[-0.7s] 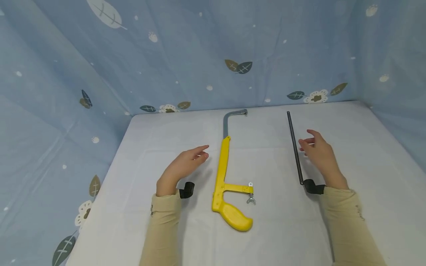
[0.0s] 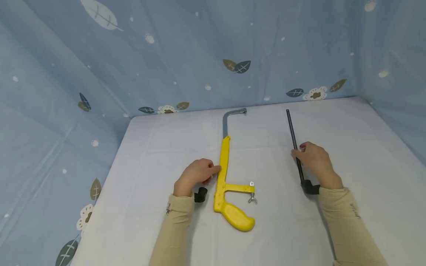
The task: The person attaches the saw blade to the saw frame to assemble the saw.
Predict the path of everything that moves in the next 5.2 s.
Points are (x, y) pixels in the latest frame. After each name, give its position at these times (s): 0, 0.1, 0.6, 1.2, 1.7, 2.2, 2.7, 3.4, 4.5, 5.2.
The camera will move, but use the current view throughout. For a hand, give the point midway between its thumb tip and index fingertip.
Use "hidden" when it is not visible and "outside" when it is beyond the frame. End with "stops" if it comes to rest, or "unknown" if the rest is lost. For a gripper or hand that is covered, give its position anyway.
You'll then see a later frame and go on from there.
metal hacksaw blade: (294, 146) (294, 145) (292, 146) (292, 146) (288, 147) (284, 147) (270, 148) (258, 148) stops
left hand: (214, 174) (216, 175) (220, 177) stops
right hand: (297, 151) (297, 154) (297, 156) (298, 158) (297, 158) (290, 159) (275, 155) (262, 157) stops

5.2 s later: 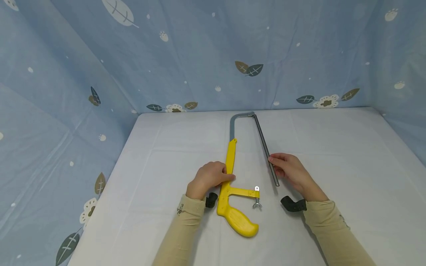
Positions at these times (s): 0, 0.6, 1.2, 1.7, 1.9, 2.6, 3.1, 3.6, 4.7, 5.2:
metal hacksaw blade: (266, 150) (265, 150) (265, 148) (259, 151) (258, 151) stops
right hand: (268, 159) (268, 159) (268, 157) (262, 161) (259, 163) (256, 164) (257, 164) (256, 170) (257, 213) (260, 214)

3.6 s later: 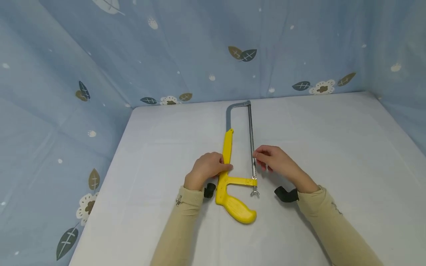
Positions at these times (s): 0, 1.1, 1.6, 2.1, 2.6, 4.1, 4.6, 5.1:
right hand: (253, 158) (255, 200) (258, 201) (256, 200) stops

